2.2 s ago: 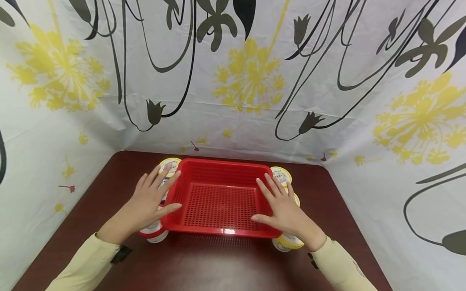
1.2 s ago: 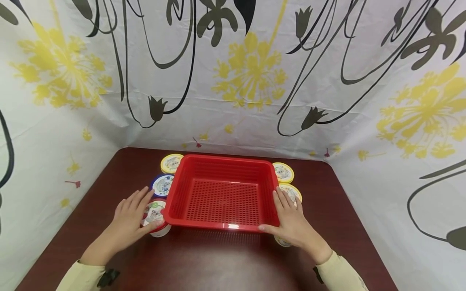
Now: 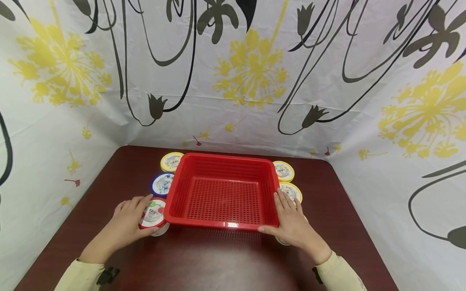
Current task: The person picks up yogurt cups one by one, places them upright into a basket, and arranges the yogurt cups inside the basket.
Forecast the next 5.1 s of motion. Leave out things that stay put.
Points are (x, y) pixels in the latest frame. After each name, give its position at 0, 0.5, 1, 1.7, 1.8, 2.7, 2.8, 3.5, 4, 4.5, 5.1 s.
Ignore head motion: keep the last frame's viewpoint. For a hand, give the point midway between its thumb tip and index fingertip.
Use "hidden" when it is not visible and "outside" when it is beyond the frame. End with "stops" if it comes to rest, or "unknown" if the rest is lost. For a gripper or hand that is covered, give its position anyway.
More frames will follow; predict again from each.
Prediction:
yogurt cup with red lid: (154, 217) (150, 218) (142, 208) (152, 184) (155, 181) (185, 162) (189, 163) (200, 168) (201, 172) (203, 174) (204, 175)
left hand: (159, 214) (154, 213) (145, 202) (154, 178) (156, 175) (189, 158) (193, 159) (205, 164) (207, 168) stops

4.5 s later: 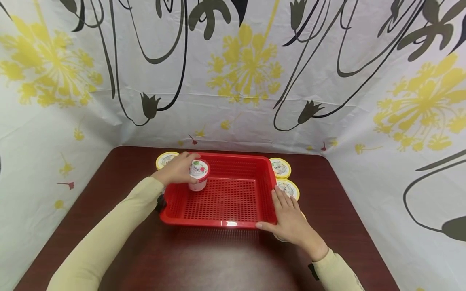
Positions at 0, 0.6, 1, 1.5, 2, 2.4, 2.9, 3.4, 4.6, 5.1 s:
left hand: (204, 169) (204, 169) (206, 170) (204, 171) (201, 171) (189, 159) (169, 158) (159, 174) (165, 186) (166, 185)

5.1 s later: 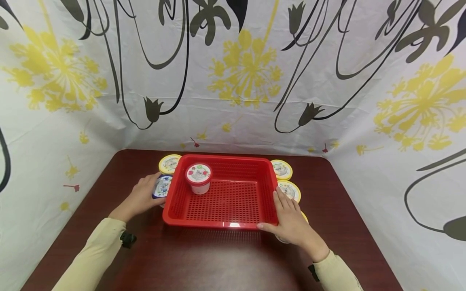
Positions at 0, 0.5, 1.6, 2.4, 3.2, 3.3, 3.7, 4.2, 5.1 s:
yogurt cup with blue lid: (163, 190) (160, 194) (141, 178) (155, 171) (174, 171) (177, 173) (185, 180) (189, 187) (193, 197)
left hand: (169, 187) (165, 189) (145, 168) (158, 162) (177, 165) (180, 166) (188, 174) (194, 183) (199, 193)

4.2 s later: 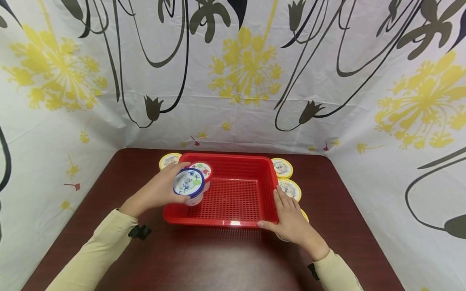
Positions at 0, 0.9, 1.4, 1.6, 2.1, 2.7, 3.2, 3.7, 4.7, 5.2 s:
yogurt cup with blue lid: (189, 186) (193, 196) (194, 199) stops
left hand: (194, 182) (199, 192) (199, 195) (199, 196) (199, 196) (200, 197) (198, 195) (191, 185) (177, 171) (175, 163)

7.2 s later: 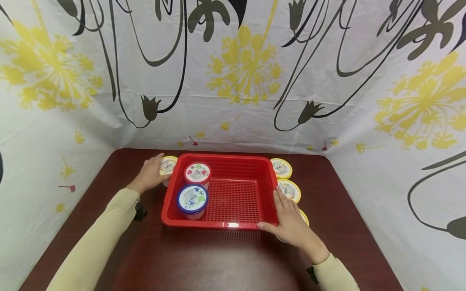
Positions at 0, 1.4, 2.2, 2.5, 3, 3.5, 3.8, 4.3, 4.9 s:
yogurt cup with yellow lid: (168, 170) (152, 170) (153, 159) (156, 157) (166, 152) (180, 151) (187, 151) (197, 149) (209, 149)
left hand: (172, 165) (154, 161) (155, 149) (159, 145) (170, 141) (183, 142) (191, 141) (202, 140) (214, 141)

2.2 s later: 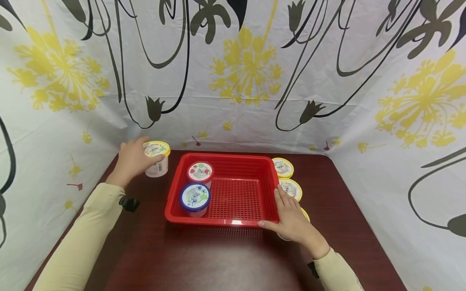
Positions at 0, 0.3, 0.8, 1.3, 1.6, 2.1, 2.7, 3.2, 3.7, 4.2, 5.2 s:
yogurt cup with yellow lid: (157, 158) (159, 155) (169, 150) (182, 150) (188, 149) (198, 148) (210, 148) (219, 149) (227, 155) (229, 162) (232, 171)
left hand: (159, 148) (162, 145) (174, 140) (186, 141) (193, 141) (204, 139) (216, 140) (226, 143) (232, 150) (235, 157) (238, 168)

